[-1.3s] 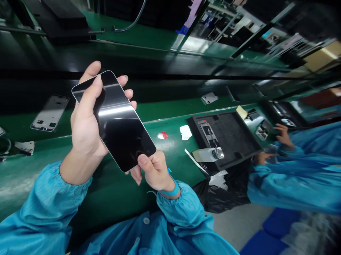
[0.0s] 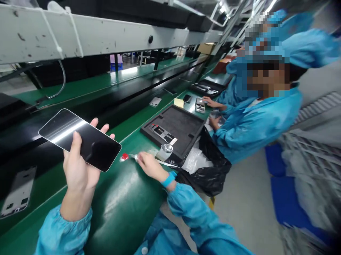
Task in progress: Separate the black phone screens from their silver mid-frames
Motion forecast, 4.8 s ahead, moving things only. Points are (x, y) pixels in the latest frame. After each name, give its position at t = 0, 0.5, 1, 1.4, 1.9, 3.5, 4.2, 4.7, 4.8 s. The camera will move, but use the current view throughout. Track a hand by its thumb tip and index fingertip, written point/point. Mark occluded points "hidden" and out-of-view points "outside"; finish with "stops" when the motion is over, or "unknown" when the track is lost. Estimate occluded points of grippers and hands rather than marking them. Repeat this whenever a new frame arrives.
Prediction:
black-screen phone with silver rim: (80, 140) (93, 142) (92, 144) (89, 145) (81, 146) (62, 150) (71, 149) stops
white cleaning wipe: (137, 157) (170, 147) (168, 150) (169, 150) (166, 150) (121, 162) (124, 169) (140, 154) (135, 163)
left hand: (78, 128)/(83, 124) (92, 131)/(105, 129) (86, 130)/(107, 130) (82, 131)/(104, 131) (71, 132)/(104, 133) (51, 140)/(86, 135) (60, 143)/(94, 139) (56, 140)/(92, 136) (55, 140)/(91, 136)
right hand: (141, 157)/(141, 160) (165, 146)/(173, 151) (167, 151)/(172, 153) (164, 150)/(172, 152) (163, 149)/(172, 152) (115, 164)/(122, 176) (121, 165)/(125, 175) (139, 150)/(131, 161) (136, 155)/(129, 164)

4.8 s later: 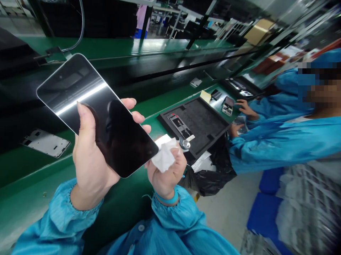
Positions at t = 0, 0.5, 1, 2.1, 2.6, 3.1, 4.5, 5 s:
black-screen phone with silver rim: (98, 115) (88, 111) (96, 117) (99, 114) (129, 132) (126, 133) (194, 175) (196, 187)
white cleaning wipe: (165, 153) (136, 161) (158, 148) (142, 177) (143, 172) (143, 168) hidden hidden
left hand: (75, 99)/(128, 105) (69, 98)/(128, 105) (79, 106)/(136, 112) (78, 101)/(148, 114) (123, 101)/(167, 133) (117, 106)/(160, 130) (229, 144)/(219, 150) (213, 186)/(198, 169)
right hand: (173, 145)/(155, 152) (139, 160)/(136, 151) (174, 130)/(152, 148) (146, 173)/(144, 174) unknown

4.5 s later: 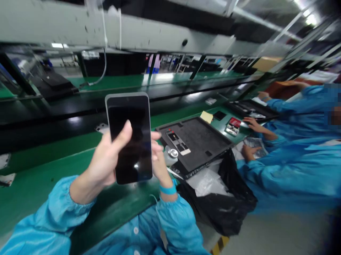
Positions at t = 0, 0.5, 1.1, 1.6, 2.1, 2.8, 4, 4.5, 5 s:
black-screen phone with silver rim: (130, 138) (147, 149) (130, 129) (162, 105) (182, 99) (208, 89) (207, 90) (189, 103) (181, 108)
silver phone mid-frame: hidden hidden hidden hidden hidden hidden (215, 100) (203, 117) (203, 117)
left hand: (137, 118)/(151, 130) (150, 154)/(156, 153) (121, 100)/(135, 97) (113, 90)/(134, 90) (156, 80)/(168, 79) (183, 74)/(197, 71) (184, 71)/(204, 68) unknown
right hand: (153, 141)/(146, 143) (164, 124)/(137, 133) (149, 157)/(146, 181) (142, 139)/(135, 155) (201, 126)/(193, 137) (198, 122)/(181, 130) (209, 119)/(194, 134) (197, 117)/(209, 116) (192, 121)/(208, 113)

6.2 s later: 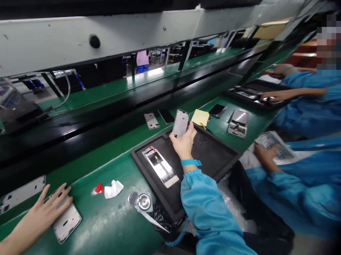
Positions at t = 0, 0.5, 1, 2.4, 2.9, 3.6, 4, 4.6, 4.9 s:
silver phone mid-frame: (151, 120) (158, 118) hidden (49, 204) stops
silver phone mid-frame: (181, 123) (188, 126) (181, 125) (52, 204) (32, 221) outside outside outside outside
black phone screen panel: hidden hidden hidden hidden hidden (55, 220) (54, 224) (1, 186) (7, 187)
left hand: (48, 219)/(73, 206) (150, 123)/(151, 117) unknown
right hand: (172, 135)/(190, 122) (178, 136)/(196, 123) (175, 138)/(191, 123) (190, 153)/(202, 155) (196, 142)/(205, 151) (48, 237)/(62, 208) (43, 227)/(57, 228) (105, 195)/(109, 200) (101, 188)/(107, 195)

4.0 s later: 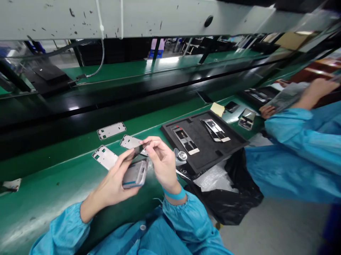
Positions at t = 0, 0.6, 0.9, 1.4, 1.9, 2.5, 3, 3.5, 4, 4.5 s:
silver phone mid-frame: (135, 174) (98, 141) (100, 142) (116, 156) (109, 148) (99, 142) (108, 162) (115, 179) (120, 182) (104, 138)
black phone screen panel: (136, 152) (95, 121) (99, 123) (134, 133) (132, 143) (131, 156) (161, 133) (145, 131) (136, 112) (137, 152)
left hand: (140, 184)/(139, 153) (111, 149)/(107, 133) (110, 149)/(110, 140) (100, 135)/(131, 142) (85, 130)/(118, 127) (74, 129)/(86, 111) (102, 174)/(89, 147) (83, 187)/(105, 170) (108, 156)/(129, 155) (76, 123)/(89, 108)
right hand: (148, 144)/(147, 151) (143, 152)/(144, 156) (136, 148)/(140, 154) (136, 147)/(129, 153) unknown

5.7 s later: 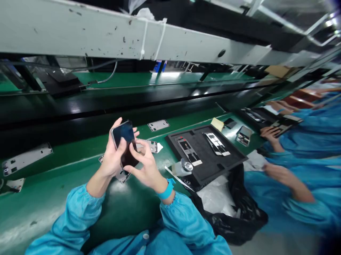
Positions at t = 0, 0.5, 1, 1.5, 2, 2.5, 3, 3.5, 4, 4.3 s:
silver phone mid-frame: (125, 145) hidden (252, 237) (114, 199) (143, 178) (174, 138) (160, 118) (170, 118) (181, 117) (181, 117)
black phone screen panel: (126, 145) hidden (251, 234) (115, 201) (143, 181) (174, 137) (160, 117) (170, 117) (181, 116) (181, 116)
left hand: (124, 135)/(122, 120) (140, 155)/(147, 147) unknown
right hand: (125, 170)/(126, 146) (145, 146)/(148, 164) (152, 143)/(152, 164) (151, 209)/(146, 220) (136, 190)/(137, 205) (166, 187)/(148, 186) (185, 155)/(193, 152) (189, 155)/(196, 154) (188, 156)/(196, 154) (187, 158)/(196, 153)

